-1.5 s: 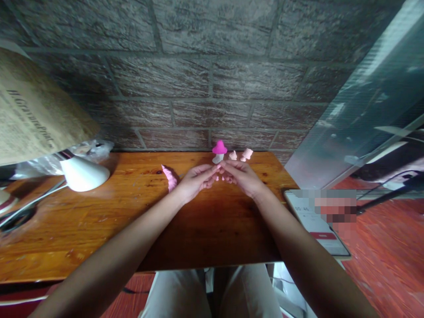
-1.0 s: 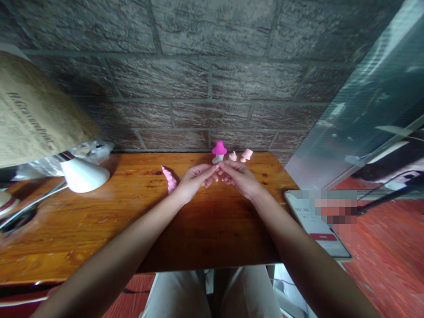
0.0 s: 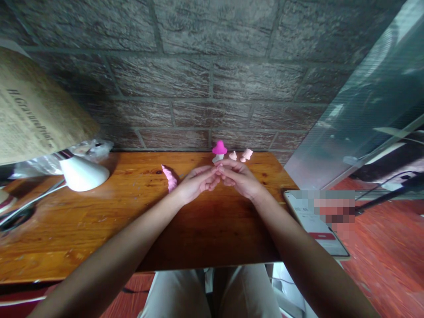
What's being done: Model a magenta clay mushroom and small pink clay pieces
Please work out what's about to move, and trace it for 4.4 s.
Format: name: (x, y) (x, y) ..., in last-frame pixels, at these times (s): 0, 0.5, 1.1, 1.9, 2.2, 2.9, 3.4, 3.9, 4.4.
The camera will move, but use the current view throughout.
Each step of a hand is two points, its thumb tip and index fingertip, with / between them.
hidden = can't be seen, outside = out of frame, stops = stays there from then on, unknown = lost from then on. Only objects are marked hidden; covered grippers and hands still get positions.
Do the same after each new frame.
small pink clay piece: hidden hidden (218, 172) (209, 171) (210, 173) (212, 180) (211, 178) (212, 176) (215, 174)
left hand: (218, 170)/(221, 173) (218, 170)/(221, 174) (220, 175)/(220, 166) (214, 174)/(210, 172) (212, 177)/(211, 176) (211, 180)/(213, 179) (211, 180)/(213, 179) (212, 179)/(212, 179) (217, 176)/(215, 173)
right hand: (219, 170)/(214, 166) (218, 171)/(215, 166) (217, 169)/(216, 172) (221, 162)/(221, 167) (222, 162)/(222, 169) (221, 163)/(222, 170) (221, 164)/(222, 171) (220, 167)/(220, 172) (215, 173)/(212, 174)

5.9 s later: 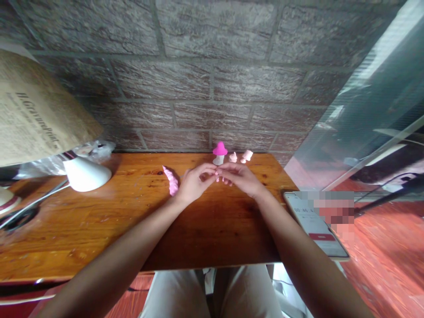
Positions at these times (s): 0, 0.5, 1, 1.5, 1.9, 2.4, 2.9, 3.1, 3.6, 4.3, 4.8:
left hand: (217, 175)/(216, 169) (217, 174)/(218, 171) (219, 175)/(220, 173) (218, 175)/(220, 173) (218, 174)/(219, 172) (218, 173)/(219, 170) (218, 174)/(220, 172) (219, 175)/(221, 172) (213, 172)/(212, 172) (211, 180)/(212, 179) (214, 181)/(214, 177)
right hand: (217, 172)/(216, 172) (218, 172)/(216, 166) (218, 173)/(215, 165) (217, 173)/(214, 166) (217, 173)/(214, 165) (217, 171)/(215, 165) (217, 172)/(215, 164) (217, 172)/(215, 165) (225, 161)/(225, 161) stops

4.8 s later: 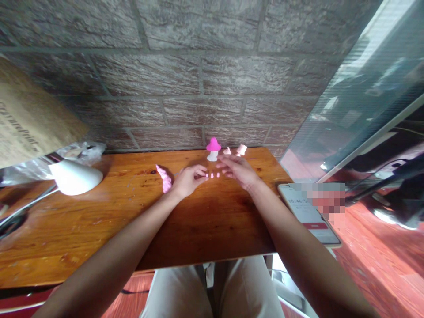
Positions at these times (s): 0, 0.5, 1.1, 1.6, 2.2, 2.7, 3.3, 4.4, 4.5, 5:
right hand: (218, 158)/(217, 158) (219, 158)/(216, 158) (218, 159)/(216, 160) (218, 159)/(216, 160) (218, 160)/(216, 161) (216, 160)/(215, 162) (213, 165)/(213, 165) (209, 169)/(208, 170) stops

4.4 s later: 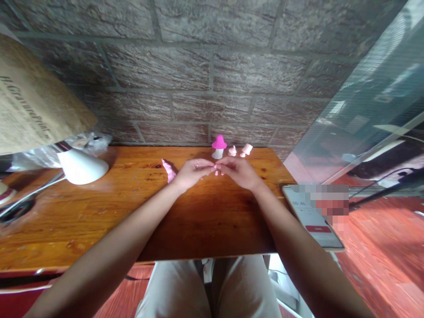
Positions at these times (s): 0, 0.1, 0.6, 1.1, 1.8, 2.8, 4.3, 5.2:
small pink clay piece: (215, 166) (216, 167) (216, 165) (216, 166) hidden (231, 168) (229, 170) (229, 172)
left hand: (219, 170)/(217, 167) (218, 169)/(217, 167) (218, 168)/(217, 167) (217, 169)/(215, 165) (218, 168)/(217, 164) (216, 162)/(212, 162) stops
right hand: (216, 167)/(214, 167) (217, 167)/(214, 165) (217, 167)/(214, 168) (217, 167)/(213, 167) (219, 163)/(216, 165) (232, 170)/(230, 171) (230, 173)/(227, 174) (230, 174)/(227, 171)

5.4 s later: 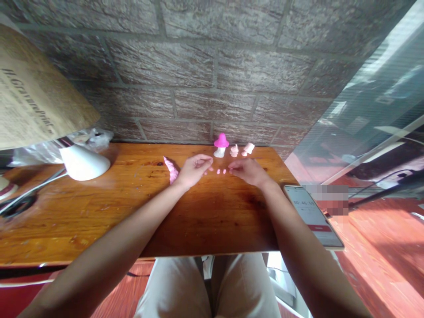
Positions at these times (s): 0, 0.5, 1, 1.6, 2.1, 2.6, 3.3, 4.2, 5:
small pink clay piece: (230, 170) (229, 168) (229, 169) (232, 168) (229, 166) (226, 164) (225, 158) hidden (216, 161)
small pink clay piece: (219, 171) (219, 171) (219, 171) (219, 170) (211, 162) (210, 162) (220, 160) hidden (209, 162)
left hand: (218, 161)/(213, 161) (218, 160)/(213, 161) (217, 163)/(214, 163) (220, 172)/(221, 168) (211, 165)/(214, 164) (208, 165)/(211, 164) (221, 168)/(221, 160) (223, 167)/(223, 164) (207, 164)/(209, 161)
right hand: (231, 171)/(227, 170) (231, 171)/(227, 171) (231, 172)/(227, 172) (231, 171)/(227, 172) (232, 171)/(226, 169) (227, 167)/(222, 166) (225, 160)/(223, 157) (224, 162)/(222, 160) (217, 162)/(215, 162)

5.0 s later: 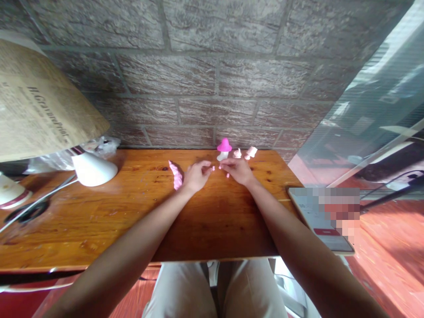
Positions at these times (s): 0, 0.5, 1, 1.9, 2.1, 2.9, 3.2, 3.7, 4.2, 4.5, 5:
right hand: (220, 167)/(219, 167) (219, 170)/(215, 168) (220, 171)/(218, 167) (223, 170)/(220, 166) (223, 170)/(220, 167) (224, 170)/(221, 167) (224, 171)/(221, 169) (260, 151)/(263, 150) (251, 149)/(257, 150) (250, 150)/(256, 150) unknown

